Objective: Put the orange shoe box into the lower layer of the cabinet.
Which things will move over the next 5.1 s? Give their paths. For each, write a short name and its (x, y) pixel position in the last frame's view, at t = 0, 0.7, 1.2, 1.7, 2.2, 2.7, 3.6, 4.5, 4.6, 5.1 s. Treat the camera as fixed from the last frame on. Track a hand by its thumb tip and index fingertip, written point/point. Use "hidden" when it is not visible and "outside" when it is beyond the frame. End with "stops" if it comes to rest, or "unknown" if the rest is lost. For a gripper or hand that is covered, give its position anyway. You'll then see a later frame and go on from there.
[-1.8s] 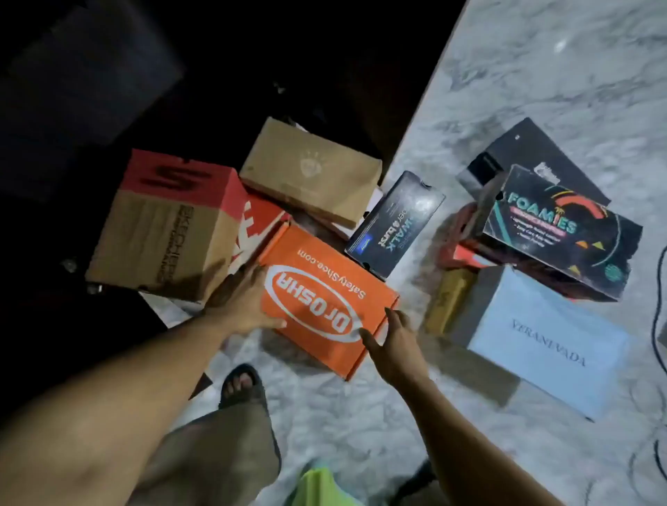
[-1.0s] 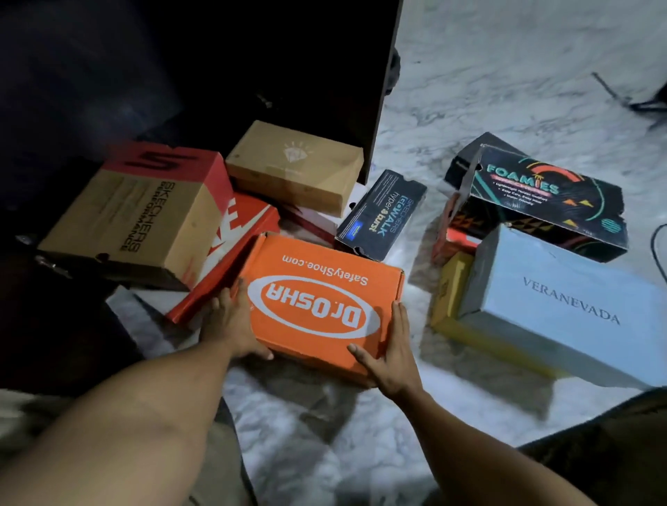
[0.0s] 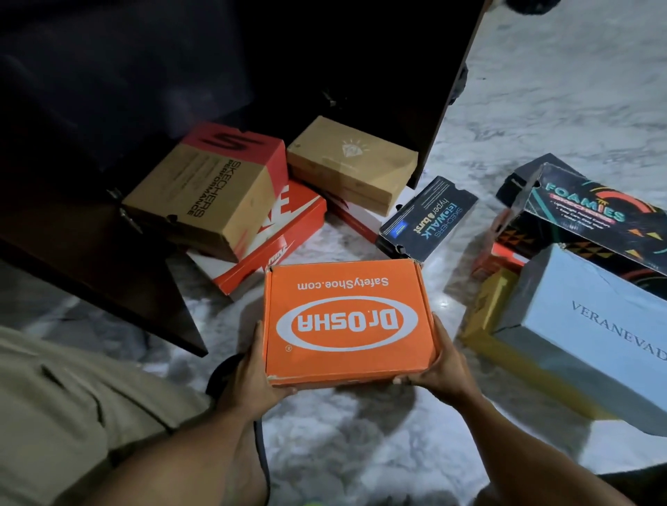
orange Dr.OSHA shoe box: (348, 322) (352, 251) (262, 42) (216, 10) (149, 27) (145, 46) (173, 107) (180, 131) stops
brown and red Skechers shoe box: (208, 188) (208, 188) (208, 188) (208, 188) (208, 188) (208, 188) (208, 188) (208, 188) (208, 188) (233, 217)
left hand: (303, 391)/(257, 318) (295, 304)/(217, 200) (264, 160)/(178, 97) (204, 119)/(141, 82) (151, 129)/(79, 103) (158, 148)/(97, 132) (160, 181)/(125, 178) (172, 137)/(128, 152) (178, 146)/(143, 163) (246, 239)/(193, 220)
right hand: (395, 384)/(418, 313) (415, 309)/(468, 217) (367, 109)/(396, 43) (283, 77)/(314, 16) (219, 86)/(238, 32) (218, 93)/(230, 47) (237, 126)/(245, 113) (240, 131)/(244, 128) (248, 146)/(250, 143) (293, 215)/(286, 183)

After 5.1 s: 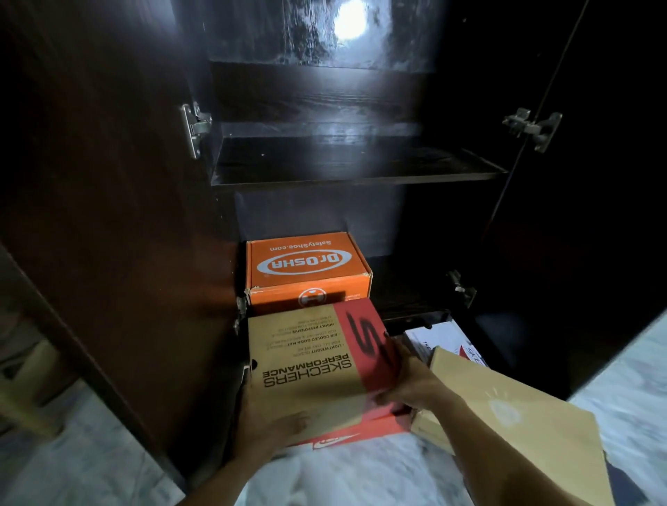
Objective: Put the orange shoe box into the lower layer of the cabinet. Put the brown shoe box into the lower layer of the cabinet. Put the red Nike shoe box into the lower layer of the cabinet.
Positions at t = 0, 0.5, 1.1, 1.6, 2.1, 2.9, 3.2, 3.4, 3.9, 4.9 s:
brown and red Skechers shoe box: (318, 365) (343, 312) (322, 272) (310, 259) (304, 250) (315, 262) stops
red Nike shoe box: (354, 430) (354, 430) (354, 430) (354, 430) (354, 430) (354, 430) (326, 381) (328, 382) (326, 386) (341, 262)
left hand: (316, 414)/(280, 366) (328, 362)/(283, 310) (304, 306)/(266, 270) (296, 279)/(251, 267) (282, 278)/(242, 268) (306, 316)/(270, 303) (308, 413)/(263, 371) (313, 444)/(287, 390) (294, 452)/(278, 410) (312, 311)/(259, 260)
right hand: (376, 402)/(383, 357) (392, 358)/(410, 306) (353, 290)/(374, 266) (340, 273)/(373, 254) (333, 265)/(369, 248) (339, 313)/(364, 293) (351, 383)/(395, 363) (356, 391)/(393, 372) (358, 434)/(397, 400) (386, 313)/(423, 264)

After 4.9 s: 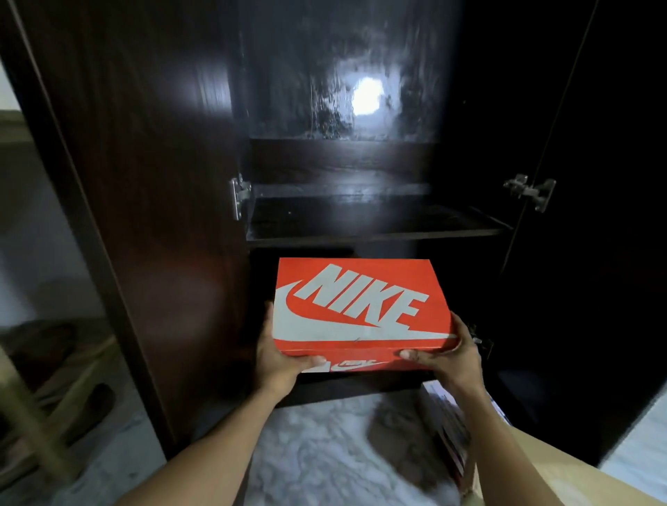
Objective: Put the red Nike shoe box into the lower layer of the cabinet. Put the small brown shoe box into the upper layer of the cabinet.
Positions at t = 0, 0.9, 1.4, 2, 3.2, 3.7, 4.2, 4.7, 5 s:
red Nike shoe box: (360, 311) (331, 273) (321, 269) (344, 269) stops
small brown shoe box with diamond logo: hidden hidden hidden hidden outside outside (486, 405) (466, 226) (452, 231)
left hand: (332, 357)/(285, 307) (313, 296)/(271, 273) (311, 293)/(278, 268) (354, 306)/(324, 267) outside/(478, 436) outside/(496, 444) (461, 460)/(439, 359) (433, 227)/(419, 184) (412, 214)/(394, 185)
right hand: (402, 361)/(437, 314) (363, 278)/(398, 262) (350, 288)/(375, 263) (386, 315)/(410, 288) outside outside outside/(621, 456) (531, 245)/(603, 212) (493, 237)/(545, 214)

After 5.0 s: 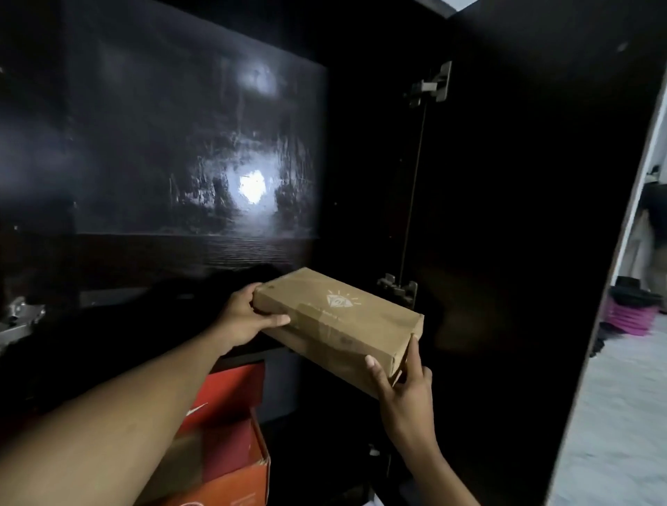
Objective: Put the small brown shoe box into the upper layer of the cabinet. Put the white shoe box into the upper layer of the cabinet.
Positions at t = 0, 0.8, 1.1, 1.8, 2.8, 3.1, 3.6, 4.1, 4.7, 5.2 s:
small brown shoe box with diamond logo: (339, 323) (341, 294) (337, 292) (344, 312) stops
white and red Skechers Arch Fit shoe box: outside outside outside outside outside outside outside (355, 472) (389, 285) (374, 274)
left hand: (286, 323)/(267, 288) (342, 313)/(311, 286) (334, 307)/(307, 284) (378, 417)/(347, 379) outside outside outside outside/(279, 441) (325, 299)/(300, 247) (332, 260)/(311, 231)
right hand: (368, 358)/(413, 324) (357, 344)/(366, 303) (356, 344)/(360, 302) (450, 484)/(460, 433) outside outside outside outside/(435, 468) (415, 338)/(483, 283) (375, 310)/(432, 280)

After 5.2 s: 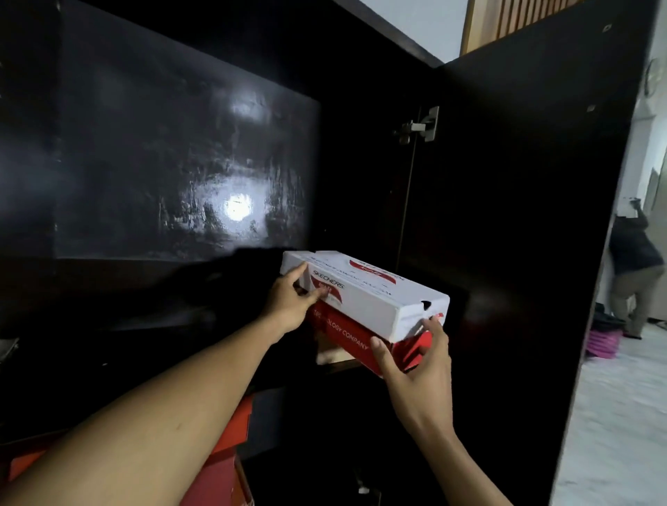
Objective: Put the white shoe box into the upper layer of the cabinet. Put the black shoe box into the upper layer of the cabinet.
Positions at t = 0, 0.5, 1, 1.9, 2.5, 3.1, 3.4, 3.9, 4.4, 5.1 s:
white and red Skechers Arch Fit shoe box: (367, 303) (345, 290) (340, 287) (345, 294) stops
black Skechers GoWalk shoe box: outside outside outside outside outside outside outside outside (417, 236) (372, 235)
left hand: (326, 289)/(305, 259) (344, 311)/(319, 280) (337, 304)/(313, 278) outside outside outside outside outside/(287, 458) (351, 231)/(302, 204) (364, 230)/(345, 224)
right hand: (374, 343)/(427, 312) (353, 339)/(367, 297) (361, 329)/(361, 296) outside outside outside outside outside (459, 271)/(536, 236) (379, 269)/(393, 245)

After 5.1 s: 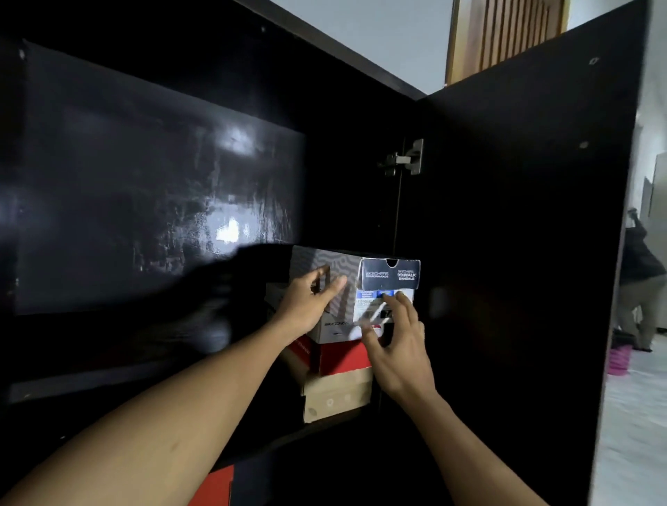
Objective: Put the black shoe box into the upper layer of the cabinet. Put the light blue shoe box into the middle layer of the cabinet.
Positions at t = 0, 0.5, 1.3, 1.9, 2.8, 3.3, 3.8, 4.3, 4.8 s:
black Skechers GoWalk shoe box: (354, 287) (331, 278) stops
light blue Veranevada shoe box: hidden hidden hidden hidden hidden hidden hidden outside (385, 466)
left hand: (348, 277)/(329, 267) (340, 292)/(317, 267) (353, 316)/(336, 293) outside unknown
right hand: (365, 321)/(381, 292) (345, 314)/(348, 298) (400, 351)/(411, 316) outside unknown

